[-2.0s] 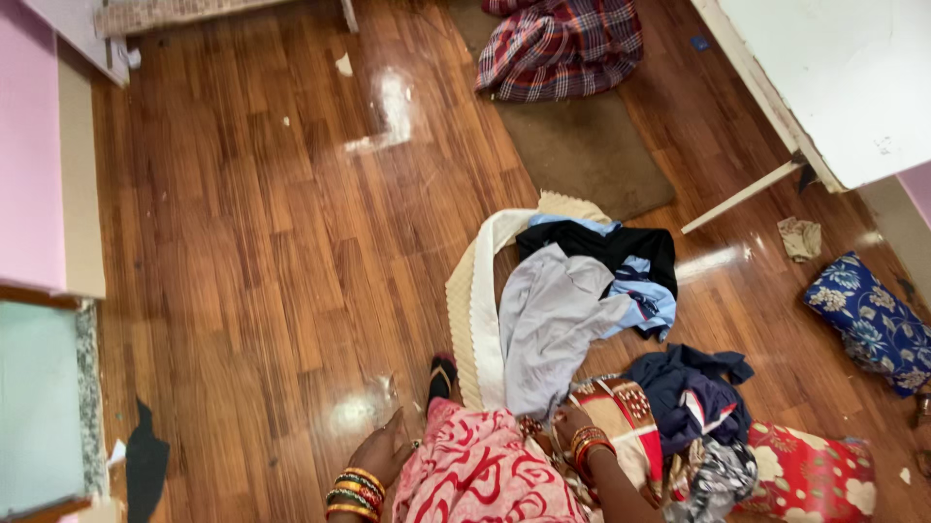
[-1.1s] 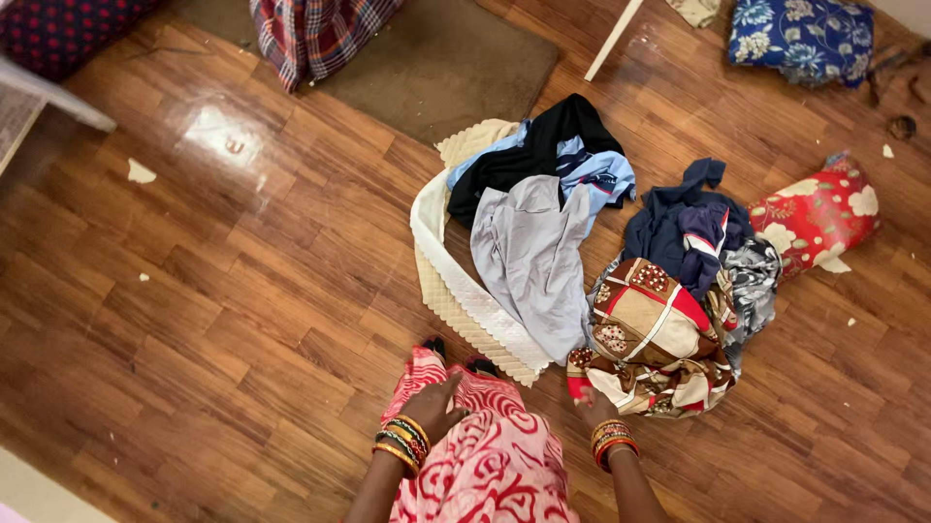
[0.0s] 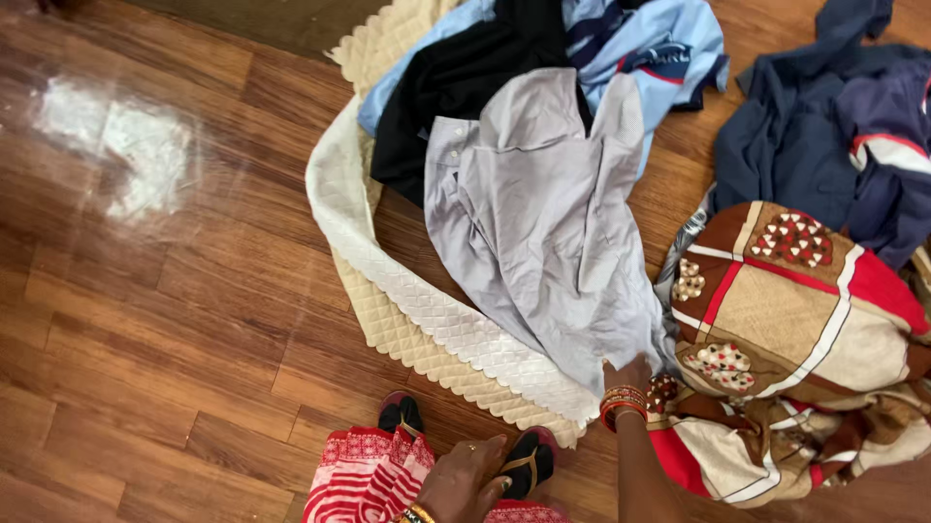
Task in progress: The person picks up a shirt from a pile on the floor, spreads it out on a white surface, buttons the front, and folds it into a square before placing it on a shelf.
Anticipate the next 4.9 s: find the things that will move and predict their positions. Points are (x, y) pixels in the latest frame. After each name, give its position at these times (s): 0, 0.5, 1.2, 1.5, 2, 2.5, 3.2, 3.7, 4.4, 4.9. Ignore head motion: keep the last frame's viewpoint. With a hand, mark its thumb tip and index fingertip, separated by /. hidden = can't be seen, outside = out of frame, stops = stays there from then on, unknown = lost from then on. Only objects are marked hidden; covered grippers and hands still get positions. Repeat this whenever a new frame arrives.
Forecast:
light gray striped button-up shirt: (538, 225) (541, 221) (517, 320) (496, 374) outside hidden hidden hidden hidden hidden
left hand: (500, 487)/(496, 438) (504, 478)/(500, 435) (483, 469)/(479, 452) outside unknown
right hand: (602, 360)/(647, 350) (605, 358)/(619, 351) (501, 459)/(499, 474) outside unknown

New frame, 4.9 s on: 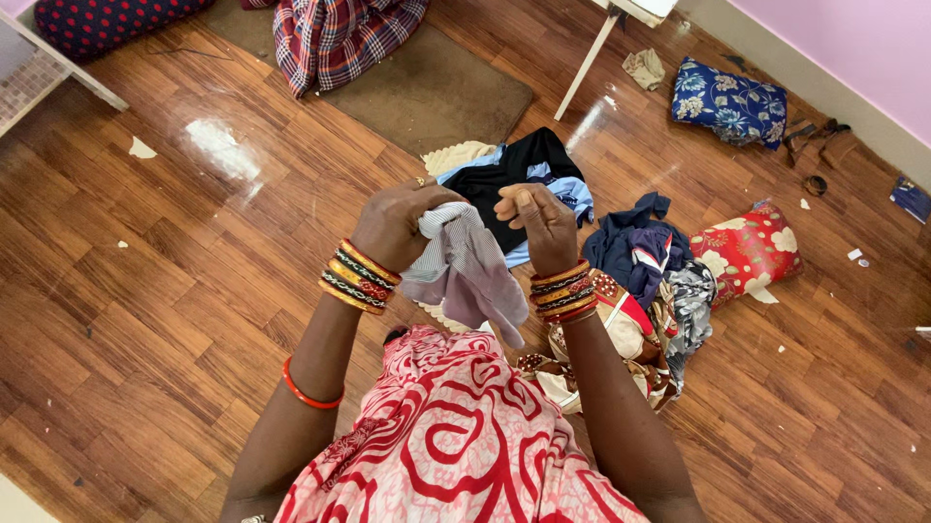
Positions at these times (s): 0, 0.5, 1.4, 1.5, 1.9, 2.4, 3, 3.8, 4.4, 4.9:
light gray striped button-up shirt: (465, 272) (458, 291) (394, 295) (354, 292) (290, 323) (162, 252) (150, 96) outside outside outside
left hand: (452, 223)/(463, 201) (450, 330)/(476, 302) (311, 310)/(308, 272) (311, 325)/(300, 281) (160, 365)/(155, 323) outside outside outside outside outside
right hand: (521, 199)/(506, 201) (473, 300)/(466, 265) (469, 347)/(461, 339) (458, 324)/(450, 313) (373, 323)/(366, 293) (374, 160)/(375, 162) (362, 63)/(365, 58) outside outside outside

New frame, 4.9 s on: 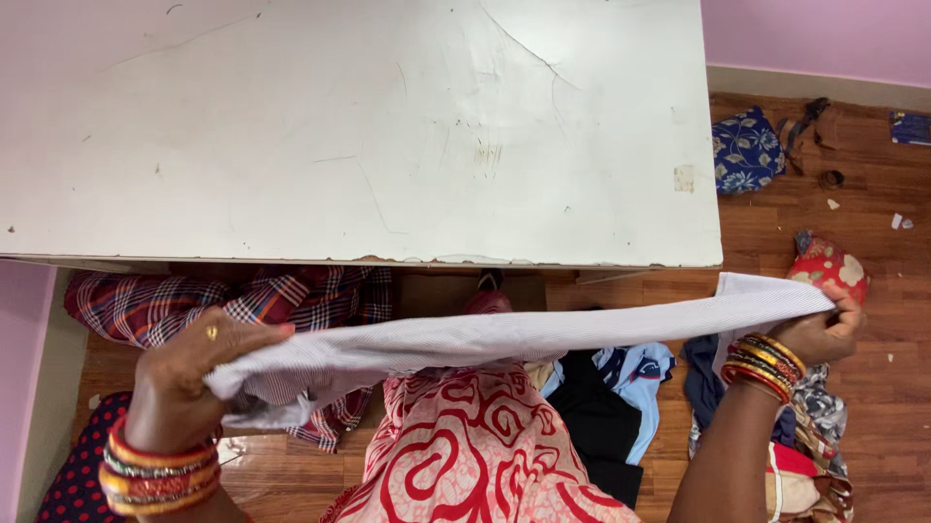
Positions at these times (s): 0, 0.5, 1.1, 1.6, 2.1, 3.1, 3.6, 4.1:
light gray striped button-up shirt: (480, 341) (470, 124) (452, 119) (439, 110) (422, 92) (424, 69) (430, 80) (434, 82)
right hand: (819, 295)/(822, 292) (762, 63)/(756, 53) (542, 184)/(553, 185) (568, 169)/(574, 175) (461, 108)/(463, 86) (456, 112)/(458, 93) stops

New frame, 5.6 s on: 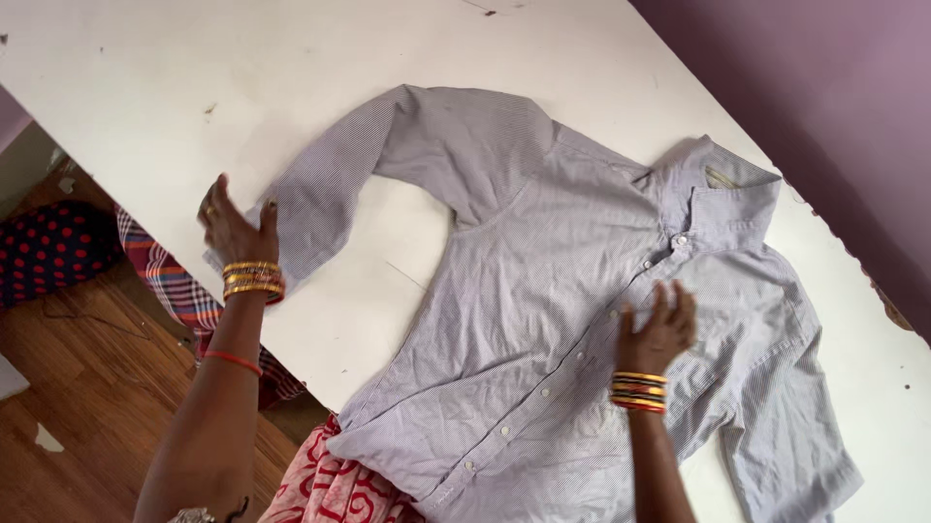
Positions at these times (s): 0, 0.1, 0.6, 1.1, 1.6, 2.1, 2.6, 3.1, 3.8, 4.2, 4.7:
light gray striped button-up shirt: (589, 320) (589, 320) (567, 315) (580, 307) (584, 303) (591, 341) (591, 341) (562, 362) (567, 387) (558, 397) (556, 382)
left hand: (284, 205)/(229, 174) (273, 257)/(207, 226) (206, 273)/(178, 279) (167, 245)/(144, 246) (45, 46)/(34, 48) (232, 147)/(205, 122) (398, 398)/(380, 365) (363, 450)/(344, 430) (356, 503)/(354, 500) (369, 507)/(367, 516) outside/(413, 512)
right hand: (628, 309)/(661, 284) (551, 303)/(579, 276) (482, 280)/(507, 254) (480, 274)/(505, 250) (482, 271)/(508, 246) (488, 281)/(513, 253) (526, 331)/(547, 311) outside outside outside outside

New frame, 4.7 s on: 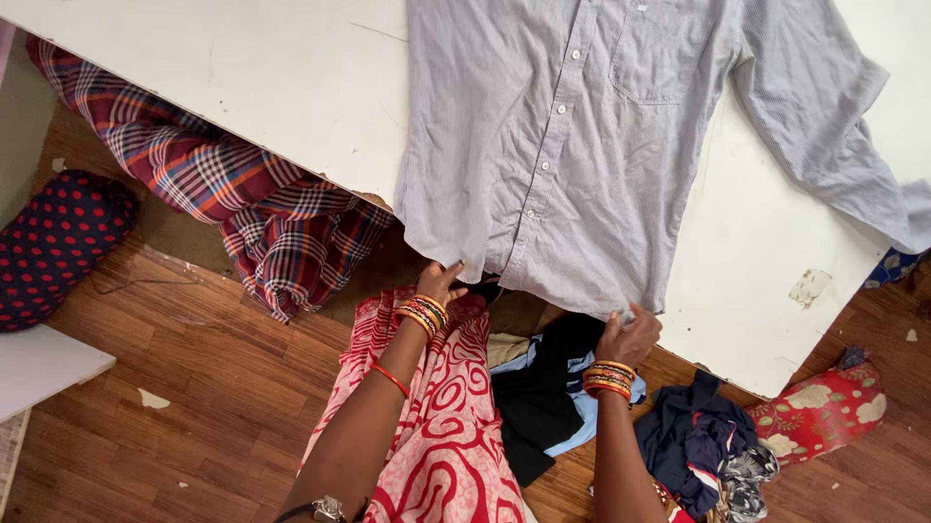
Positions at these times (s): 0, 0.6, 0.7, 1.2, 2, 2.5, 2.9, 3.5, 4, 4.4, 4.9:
light gray striped button-up shirt: (553, 116) (556, 119) (557, 122) (561, 123) (557, 134) (558, 132) (558, 135) (562, 126) (570, 95) (576, 80) (633, 31)
left hand: (462, 265)/(456, 263) (386, 238)/(376, 248) (378, 243)/(368, 254) (440, 261)/(436, 265) (486, 270)/(458, 260) (498, 291)/(494, 288) (496, 286)/(493, 278) (526, 311)/(526, 301) (395, 238)/(356, 217) (378, 223)/(373, 217) (604, 156)/(606, 117)
right hand: (616, 314)/(633, 311) (672, 311)/(678, 314) (673, 314)/(680, 317) (625, 313)/(643, 306) (534, 295)/(530, 278) (533, 300)/(528, 277) (537, 291)/(534, 274) (541, 322)/(539, 302) (659, 310)/(699, 308) (672, 312)/(674, 317) (849, 263)/(859, 263)

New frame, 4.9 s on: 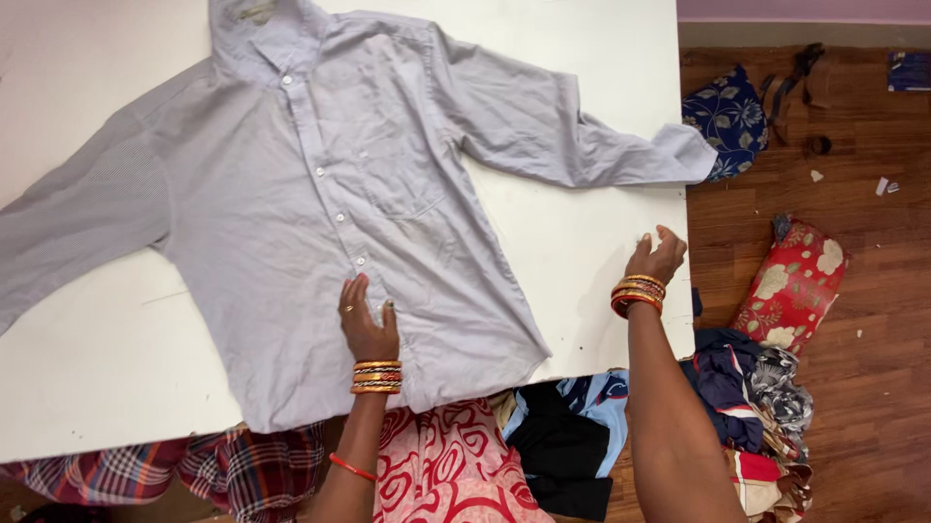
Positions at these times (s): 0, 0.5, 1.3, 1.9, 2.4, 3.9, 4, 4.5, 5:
light gray striped button-up shirt: (335, 211) (347, 192) (325, 152) (323, 211) (325, 209) (328, 204) (327, 205) (326, 208) (342, 215)
left hand: (385, 303)/(361, 279) (481, 259)/(453, 218) (435, 111)/(472, 122) (318, 285)/(320, 277) (338, 302)/(342, 300) (370, 348)/(371, 345) (368, 350)/(369, 346) (380, 358)/(385, 357) (382, 357)/(381, 365)
right hand: (645, 239)/(653, 233) (696, 153)/(723, 149) (617, 32)/outside (348, 308)/(330, 286) (488, 176)/(474, 188) (490, 103)/(495, 130) (497, 91)/(502, 116) (454, 64)/(463, 63) (485, 84)/(498, 88)

